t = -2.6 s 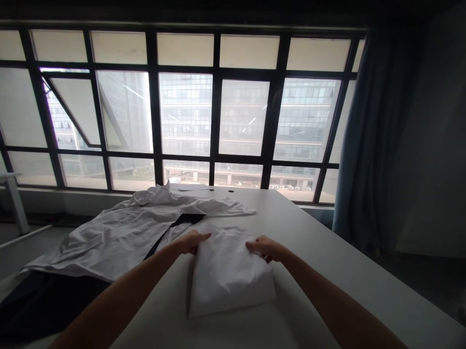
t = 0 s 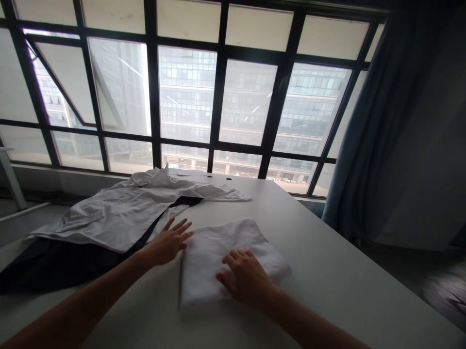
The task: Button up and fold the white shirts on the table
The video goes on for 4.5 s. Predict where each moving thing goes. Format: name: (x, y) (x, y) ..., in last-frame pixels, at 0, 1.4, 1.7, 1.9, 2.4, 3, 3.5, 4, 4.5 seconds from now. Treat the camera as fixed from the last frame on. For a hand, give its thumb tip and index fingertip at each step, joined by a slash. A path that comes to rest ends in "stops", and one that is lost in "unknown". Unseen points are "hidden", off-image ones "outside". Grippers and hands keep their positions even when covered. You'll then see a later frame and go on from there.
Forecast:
folded white shirt: (229, 258) (226, 261) (226, 261) (228, 258) (232, 247) (270, 237) (323, 236) (328, 239) (335, 241)
left hand: (192, 247)/(199, 237) (207, 246)/(207, 234) (203, 244)/(204, 235) (206, 245)/(205, 236) (206, 251)/(206, 251) (215, 270)/(218, 271) (208, 264)/(213, 258) (175, 229)/(175, 223) (150, 206)/(149, 208)
right hand: (218, 272)/(222, 265) (236, 244)/(238, 231) (252, 235)/(253, 227) (223, 261)/(222, 242) (242, 258)/(237, 257) (242, 251)/(239, 236) (295, 241)/(290, 233) unknown

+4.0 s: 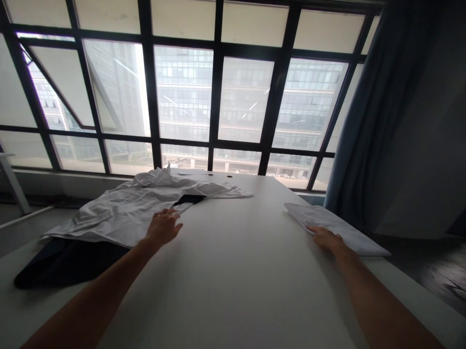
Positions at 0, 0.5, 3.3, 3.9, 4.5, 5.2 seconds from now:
white long-sleeved button shirt: (122, 211) (126, 209) (231, 231) (230, 234) stops
left hand: (182, 226)/(181, 220) (158, 204)/(157, 206) (150, 188)/(149, 190) (205, 210)/(203, 209) (210, 204)/(209, 200) unknown

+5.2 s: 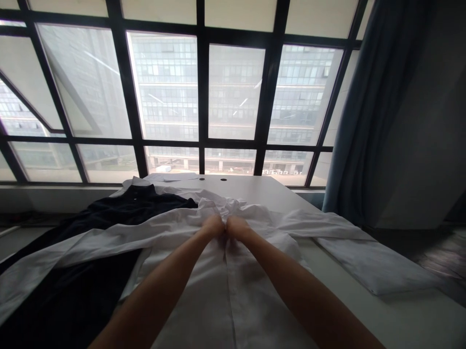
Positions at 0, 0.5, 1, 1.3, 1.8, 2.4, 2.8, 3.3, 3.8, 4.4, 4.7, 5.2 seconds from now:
white long-sleeved button shirt: (228, 273) (228, 273) (233, 283) (232, 285) (232, 287) (232, 288) (232, 289) (233, 289) (234, 291) (233, 290) (234, 301) (235, 312)
right hand: (225, 231)/(226, 229) (230, 218)/(228, 224) (228, 222)/(227, 226) (228, 223)/(228, 226) (228, 226)/(228, 225) (227, 227)/(229, 229) (227, 228)/(227, 230) (229, 228)/(229, 231) (229, 227)/(230, 230) (228, 233)/(229, 223) (229, 244)/(229, 232) (224, 236)/(233, 235)

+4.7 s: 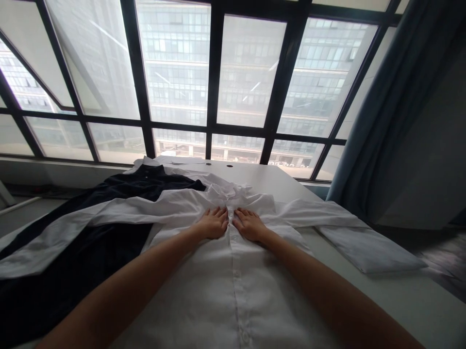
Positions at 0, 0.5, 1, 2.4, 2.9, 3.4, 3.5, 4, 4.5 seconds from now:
white long-sleeved button shirt: (235, 267) (236, 274) (235, 255) (237, 264) stops
left hand: (228, 222)/(229, 213) (225, 212)/(222, 216) (224, 204)/(224, 206) (230, 203)/(224, 212) (229, 210)/(229, 209) (229, 211)/(227, 210) (229, 211)/(227, 211) (228, 210)/(230, 206) (226, 209)/(230, 208)
right hand: (233, 221)/(234, 212) (229, 213)/(238, 213) (230, 206)/(230, 210) (231, 208)/(228, 206) stops

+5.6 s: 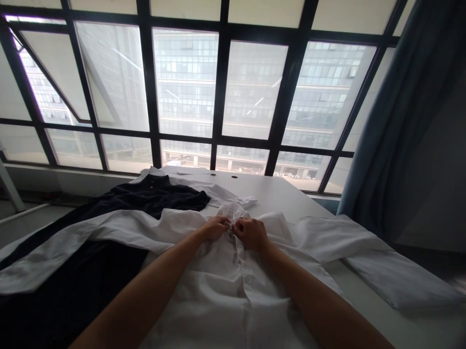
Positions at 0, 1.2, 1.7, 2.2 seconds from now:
white long-sleeved button shirt: (242, 283) (239, 270) (237, 259) (236, 255)
left hand: (228, 228)/(232, 227) (230, 226)/(229, 230) (230, 228)/(230, 230) (222, 219)/(226, 221)

